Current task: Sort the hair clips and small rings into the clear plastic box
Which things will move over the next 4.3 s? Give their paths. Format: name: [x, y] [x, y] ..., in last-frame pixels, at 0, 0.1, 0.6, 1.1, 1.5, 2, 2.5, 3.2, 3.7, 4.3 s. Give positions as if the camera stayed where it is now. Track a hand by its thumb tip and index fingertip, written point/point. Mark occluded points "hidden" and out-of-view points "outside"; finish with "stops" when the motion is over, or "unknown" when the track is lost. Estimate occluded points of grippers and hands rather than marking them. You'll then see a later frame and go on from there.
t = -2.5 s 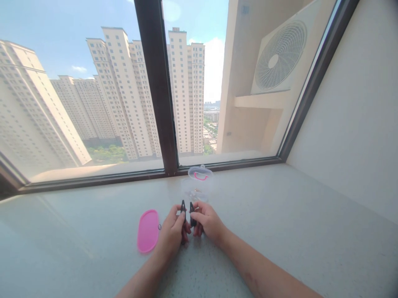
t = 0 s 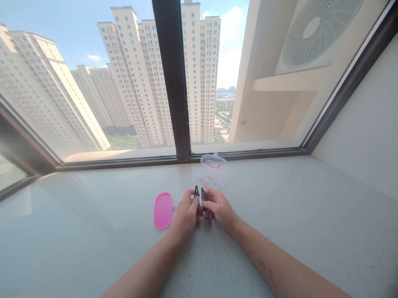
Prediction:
black snap hair clip: [203, 196] [203, 195] [203, 195] [201, 193] [201, 191] [204, 191] [203, 191] [202, 191] [209, 189] [211, 191]
left hand: [200, 196]/[201, 197] [200, 196]/[202, 197] [200, 196]/[202, 197] [199, 197]/[200, 196] [197, 194]/[198, 195] [196, 194]/[197, 196] [197, 195]/[197, 198] [197, 196]/[196, 204] [193, 193]/[197, 201] [197, 189]/[199, 195]
right hand: [202, 203]/[202, 199] [202, 204]/[202, 199] [202, 203]/[202, 199] [199, 200]/[200, 198] [202, 194]/[200, 195] [203, 199]/[202, 196] [201, 195]/[202, 196] [199, 197]/[202, 197] [203, 193]/[208, 195] [202, 195]/[197, 202]

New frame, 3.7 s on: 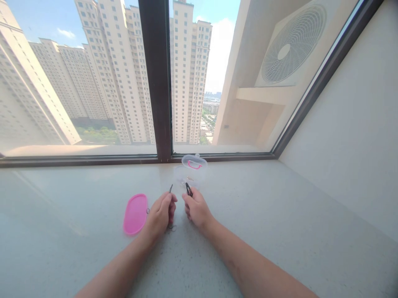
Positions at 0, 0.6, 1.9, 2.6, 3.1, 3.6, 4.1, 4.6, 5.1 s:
left hand: [172, 194]/[176, 203] [176, 191]/[178, 197] [178, 195]/[177, 203] [179, 197]/[179, 202] [178, 198]/[178, 204] [178, 199]/[179, 204] [179, 198]/[178, 205] [178, 201]/[178, 204] [179, 198]/[178, 205]
right hand: [182, 194]/[187, 197] [181, 197]/[175, 204] [181, 196]/[179, 203] [182, 196]/[180, 204] [183, 200]/[180, 205] [183, 198]/[180, 205] [183, 199]/[180, 204] [182, 199]/[180, 205] [180, 199]/[183, 207]

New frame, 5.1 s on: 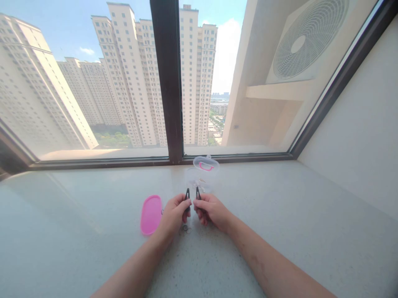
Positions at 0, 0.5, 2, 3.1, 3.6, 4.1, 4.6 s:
black snap hair clip: [188, 196] [187, 196] [182, 193] [182, 193] [179, 192] stops
black snap hair clip: [198, 195] [197, 195] [199, 195] [197, 196] [190, 191] [192, 193] [194, 196]
left hand: [192, 200]/[191, 207] [192, 201]/[191, 206] [188, 196]/[185, 210] [187, 196]/[188, 209] [187, 197]/[185, 209] [186, 200]/[188, 203] [185, 195]/[189, 199]
right hand: [193, 201]/[196, 209] [192, 203]/[195, 209] [200, 188]/[197, 204] [197, 189]/[192, 202] [193, 195]/[191, 199] [190, 199]/[189, 199] [190, 200]/[191, 198]

